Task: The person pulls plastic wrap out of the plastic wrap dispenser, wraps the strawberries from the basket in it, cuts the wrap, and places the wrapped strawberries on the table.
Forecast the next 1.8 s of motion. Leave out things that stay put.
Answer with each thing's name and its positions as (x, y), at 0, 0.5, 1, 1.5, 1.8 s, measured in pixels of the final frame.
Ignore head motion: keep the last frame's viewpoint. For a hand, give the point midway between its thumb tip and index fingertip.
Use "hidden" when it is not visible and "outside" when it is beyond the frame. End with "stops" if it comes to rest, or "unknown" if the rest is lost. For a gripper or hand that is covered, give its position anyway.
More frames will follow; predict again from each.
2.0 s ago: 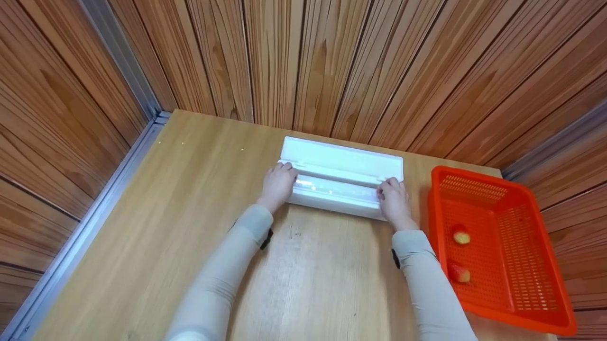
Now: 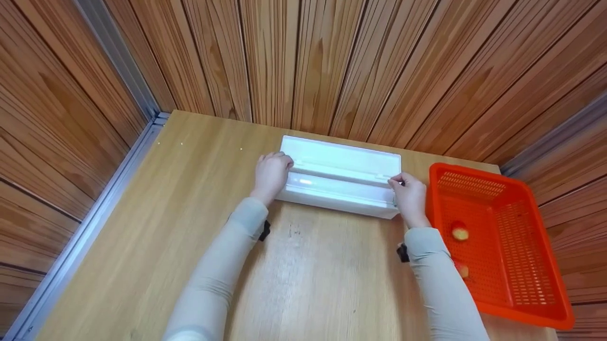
clear plastic wrap sheet: (340, 182) (341, 178) (343, 173) (346, 169) (346, 169)
right hand: (394, 179) (401, 173) (409, 168) (416, 162) (421, 159)

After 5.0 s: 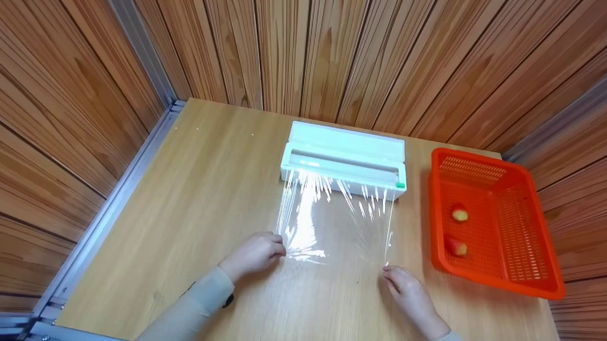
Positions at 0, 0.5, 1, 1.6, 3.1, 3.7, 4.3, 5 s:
left hand: (289, 256) (289, 255) (290, 254) (291, 249) (326, 267) (327, 268) stops
right hand: (387, 278) (380, 274) (376, 271) (376, 267) (374, 267) (364, 268) (420, 247) (472, 184)

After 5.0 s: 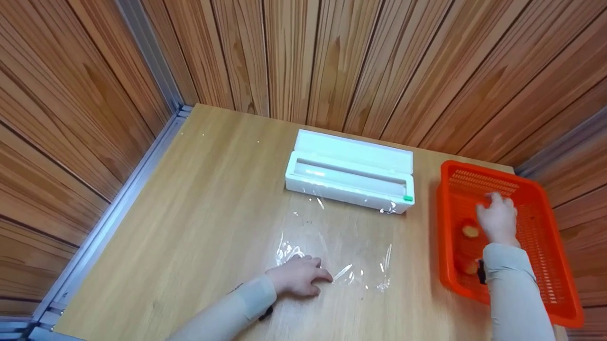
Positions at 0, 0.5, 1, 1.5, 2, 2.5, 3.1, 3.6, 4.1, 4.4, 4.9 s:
red and yellow strawberry: (469, 229) (473, 221) (477, 213) (481, 205) (434, 178) (359, 218) (339, 252) stops
left hand: (329, 287) (330, 287) (329, 287) (329, 287) (330, 288) (330, 290) (331, 290) (323, 286) (305, 271) (307, 268) (309, 261)

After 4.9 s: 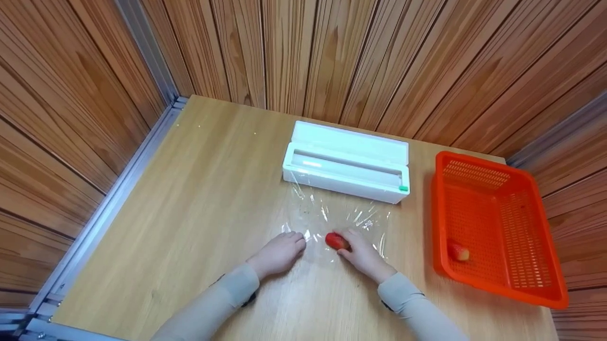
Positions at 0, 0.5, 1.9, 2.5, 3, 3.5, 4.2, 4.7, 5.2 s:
clear plastic wrap sheet: (337, 224) (337, 222) (337, 219) (336, 217) (339, 215) stops
red and yellow strawberry: (336, 241) (335, 242) (336, 240) (337, 237) (340, 234) (341, 232) stops
left hand: (307, 251) (308, 236) (310, 220) (333, 238) (339, 236) (340, 232) (342, 229) stops
right hand: (339, 242) (338, 244) (342, 233) (343, 231) (349, 225) (358, 243) (368, 236) (377, 233) (349, 228)

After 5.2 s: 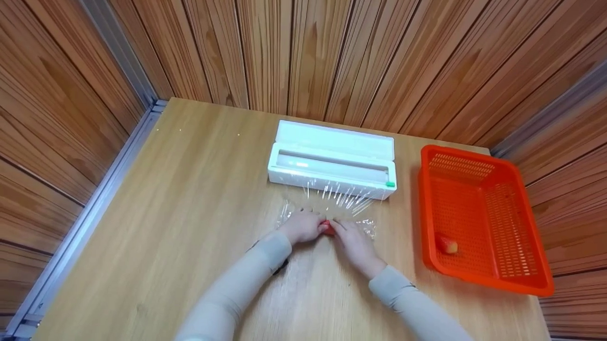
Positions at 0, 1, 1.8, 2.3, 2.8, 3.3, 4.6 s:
red and yellow strawberry: (327, 227) (325, 224) (325, 221) (325, 216) (326, 215) stops
left hand: (332, 224) (292, 224) (282, 209) (282, 210) (319, 212) (332, 213) (333, 210)
right hand: (337, 227) (334, 223) (334, 220) (333, 215) (334, 213) (340, 211) (369, 216)

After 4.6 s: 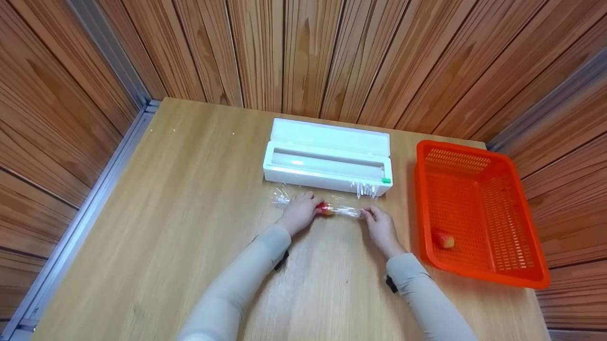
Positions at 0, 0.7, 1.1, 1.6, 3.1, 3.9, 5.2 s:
clear plastic wrap sheet: (325, 204) (325, 205) (326, 205) (326, 204) (326, 204) (306, 204) (306, 204)
left hand: (330, 207) (329, 206) (329, 206) (329, 206) (327, 205) (385, 181) (385, 176)
right hand: (366, 212) (365, 218) (368, 219) (389, 195) (389, 177) (389, 178) unknown

